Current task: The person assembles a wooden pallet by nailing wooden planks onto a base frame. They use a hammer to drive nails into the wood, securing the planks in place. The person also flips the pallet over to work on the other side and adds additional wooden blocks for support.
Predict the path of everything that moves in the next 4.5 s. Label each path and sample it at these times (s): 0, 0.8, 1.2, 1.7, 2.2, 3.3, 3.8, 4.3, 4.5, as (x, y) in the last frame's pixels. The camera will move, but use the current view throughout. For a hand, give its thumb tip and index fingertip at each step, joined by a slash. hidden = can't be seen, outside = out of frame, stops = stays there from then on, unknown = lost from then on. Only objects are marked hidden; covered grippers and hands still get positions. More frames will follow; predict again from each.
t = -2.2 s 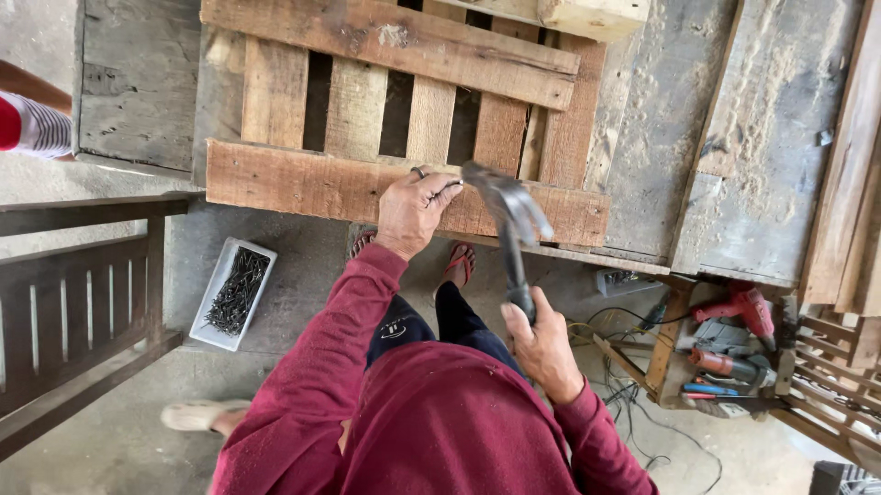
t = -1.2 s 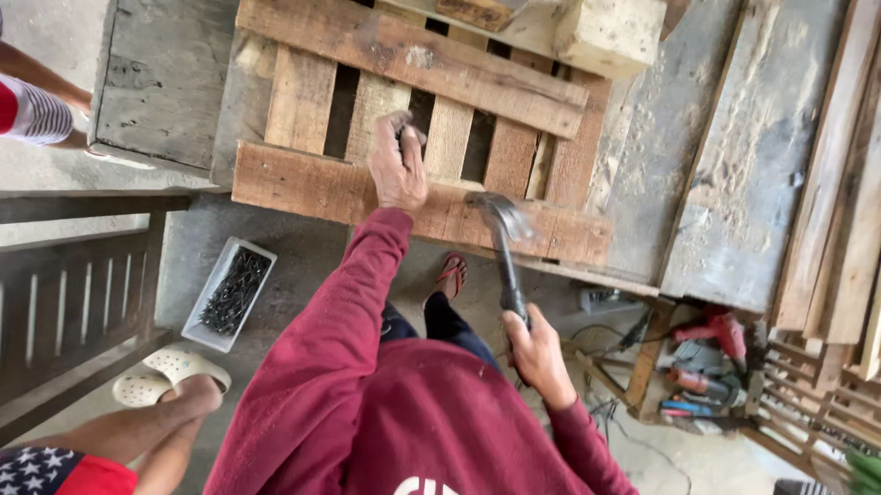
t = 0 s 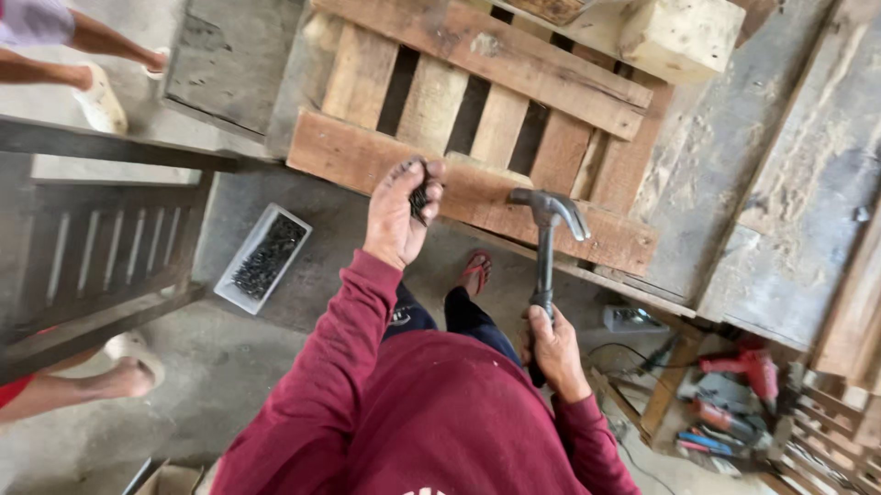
claw hammer with black grip: (545, 253) (510, 256) (525, 258) (515, 253) (513, 249) (573, 212) (581, 219) (568, 221) (741, 288)
handful of dark nails: (418, 198) (416, 247) (424, 198) (440, 202) (444, 203) (395, 111) (400, 103) (399, 100) (397, 108)
left hand: (413, 171)/(421, 171) (412, 218)/(422, 227) (444, 197)/(440, 188) (453, 200)/(451, 186) (457, 199)/(458, 185) (403, 100)/(403, 99) stops
right hand: (530, 312)/(524, 319) (505, 317)/(509, 320) (508, 320)/(518, 320) (508, 314)/(516, 319) (522, 301)/(526, 310) (568, 293)/(556, 287) (568, 304)/(554, 304) (544, 291)/(530, 302) (586, 317)/(563, 306)

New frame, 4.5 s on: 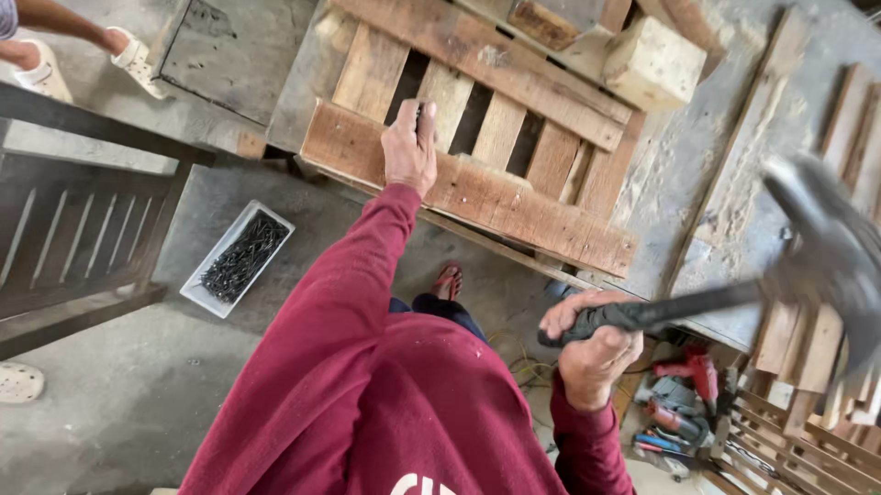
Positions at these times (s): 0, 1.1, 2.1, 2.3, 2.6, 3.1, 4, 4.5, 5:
claw hammer with black grip: (736, 293) (629, 258) (628, 246) (649, 223) stops
wooden pallet with support blocks: (493, 110) (493, 110) (502, 92) (512, 75) (509, 62) (525, 68) (513, 45) (510, 67) (535, 50)
left hand: (429, 110)/(427, 114) (414, 112)/(416, 115) (425, 109)/(414, 123) (449, 113)/(434, 128) (466, 130)/(448, 144) (462, 146)/(450, 155) (454, 145)/(437, 156) (398, 110)/(395, 125) (437, 138)/(421, 137)
right hand: (596, 319)/(572, 309) (628, 309)/(623, 317) (635, 249)/(640, 235) (578, 202)/(577, 203) (563, 193)/(561, 198) (585, 202)/(596, 219) (596, 224)/(599, 242) (586, 242)/(584, 248) (623, 97)/(641, 83)

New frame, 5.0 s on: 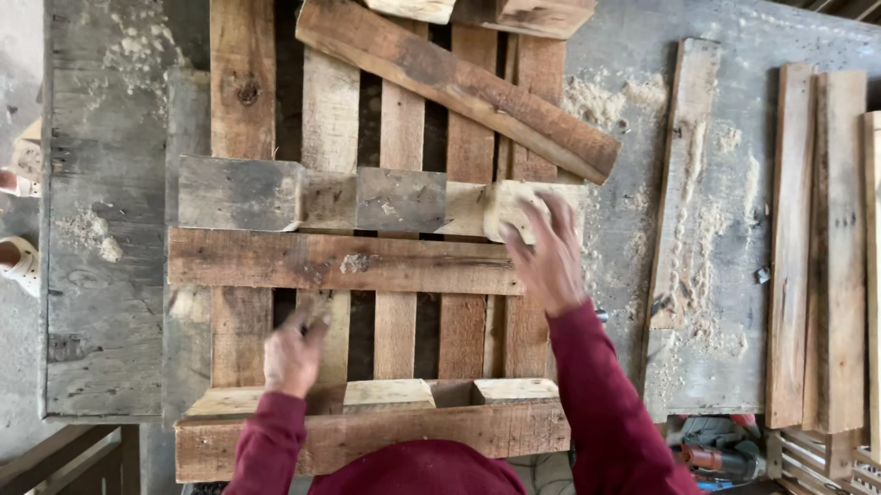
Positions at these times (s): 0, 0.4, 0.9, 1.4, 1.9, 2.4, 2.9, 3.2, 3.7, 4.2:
reddish plank with white blotch: (350, 263) (350, 263) (350, 263) (350, 263) (350, 263) (350, 263) (338, 250) (363, 262) (370, 277) (396, 266)
weathered grey board: (184, 247) (184, 247) (184, 247) (184, 247) (235, 114) (221, 184) (196, 387) hidden hidden hidden
left hand: (327, 318)/(316, 307) (386, 359)/(375, 362) (397, 372)/(386, 371) (294, 302)/(297, 314) (234, 103)/(244, 128) (188, 134)/(207, 158) (198, 257)/(162, 264) (171, 279)/(167, 292) (146, 268)/(128, 284) (168, 230)/(161, 242)
right hand: (504, 231)/(521, 205) (482, 186)/(497, 176) (493, 200)/(504, 183) (461, 193)/(469, 177) (443, 156)/(448, 155) (433, 161)/(438, 168) (425, 149)/(430, 148) (486, 274)/(491, 252) (542, 293)/(540, 280) (591, 305)/(582, 289)

